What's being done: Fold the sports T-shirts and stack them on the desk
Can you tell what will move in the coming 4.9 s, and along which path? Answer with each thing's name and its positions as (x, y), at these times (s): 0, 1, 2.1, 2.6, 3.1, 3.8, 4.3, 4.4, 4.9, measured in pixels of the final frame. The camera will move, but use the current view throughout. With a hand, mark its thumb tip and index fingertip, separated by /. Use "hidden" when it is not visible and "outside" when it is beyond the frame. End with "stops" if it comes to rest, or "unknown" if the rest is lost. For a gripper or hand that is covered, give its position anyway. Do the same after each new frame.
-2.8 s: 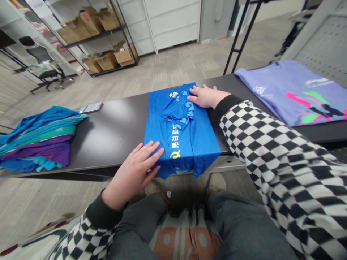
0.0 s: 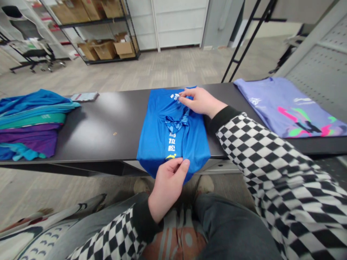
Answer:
blue Yantai Marathon T-shirt: (173, 134) (171, 135) (173, 141) (173, 141) (172, 153) (165, 196) (168, 195) (169, 196) (170, 199)
left hand: (191, 160)/(187, 173) (177, 177)/(175, 182) (159, 173)/(157, 168) (159, 182)/(160, 172) (160, 200)/(158, 189) (141, 256)/(142, 238) (137, 256)/(143, 233) (138, 259)/(145, 234) outside/(150, 232)
right hand: (178, 99)/(177, 100) (181, 102)/(181, 98) (212, 162)/(213, 171) (183, 181)/(182, 170) (179, 199)/(182, 188) outside/(206, 259) outside/(194, 259) outside/(192, 257) outside

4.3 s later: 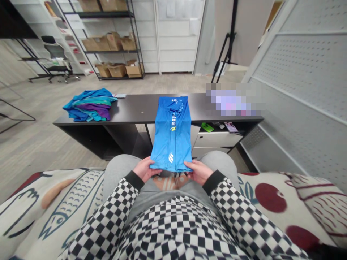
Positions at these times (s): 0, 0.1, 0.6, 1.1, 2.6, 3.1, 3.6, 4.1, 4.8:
blue Yantai Marathon T-shirt: (172, 134) (173, 134) (174, 135) (175, 134) (175, 106) (175, 117) stops
left hand: (157, 163)/(158, 158) (157, 164)/(159, 159) (160, 167)/(162, 159) (163, 166)/(162, 162) (160, 95)/(163, 96) (164, 100)/(163, 97) (164, 95)/(164, 90) (162, 97)/(162, 92) (160, 94)/(162, 91)
right hand: (182, 162)/(184, 165) (182, 162)/(184, 163) (187, 161)/(190, 162) (190, 160)/(193, 153) (191, 96)/(188, 97) (182, 99)/(183, 96) (181, 94)/(183, 90) (182, 97)/(183, 93) (183, 93)/(181, 91)

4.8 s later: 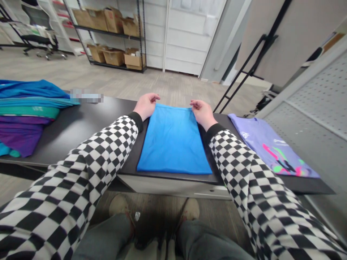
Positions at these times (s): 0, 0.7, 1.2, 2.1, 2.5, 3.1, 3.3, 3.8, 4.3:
blue Yantai Marathon T-shirt: (174, 140) (173, 140) (174, 139) (175, 180) outside (171, 152) (172, 146) (174, 141) (159, 130)
left hand: (155, 105)/(160, 101) (162, 106)/(163, 100) (163, 123)/(160, 112) (115, 217)/(132, 207) (118, 168)/(121, 158) (156, 120)/(154, 121) (158, 114)/(156, 115) (162, 110)/(163, 106) (147, 120)/(144, 116)
right hand: (192, 109)/(189, 105) (189, 109)/(188, 104) (185, 124)/(190, 116) (235, 225)/(218, 213) (260, 199)/(243, 190) (197, 128)/(197, 129) (193, 121)/(194, 121) (200, 107)/(200, 110) (206, 113)/(202, 115)

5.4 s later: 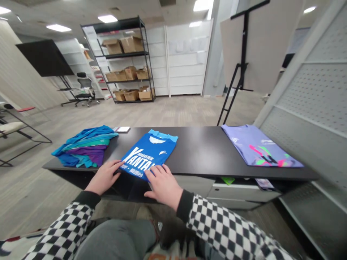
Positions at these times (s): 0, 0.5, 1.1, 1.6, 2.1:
blue Yantai Marathon T-shirt: (149, 154) (144, 162) (194, 224) (259, 91) (255, 144)
left hand: (119, 172)/(125, 163) (123, 185)/(127, 180) (168, 170)/(167, 180) (252, 76)/(244, 82) (254, 163)/(253, 166)
right hand: (145, 192)/(146, 172) (171, 178)/(165, 175) (239, 185)/(235, 186) (319, 69)/(314, 69) (298, 166)/(288, 163)

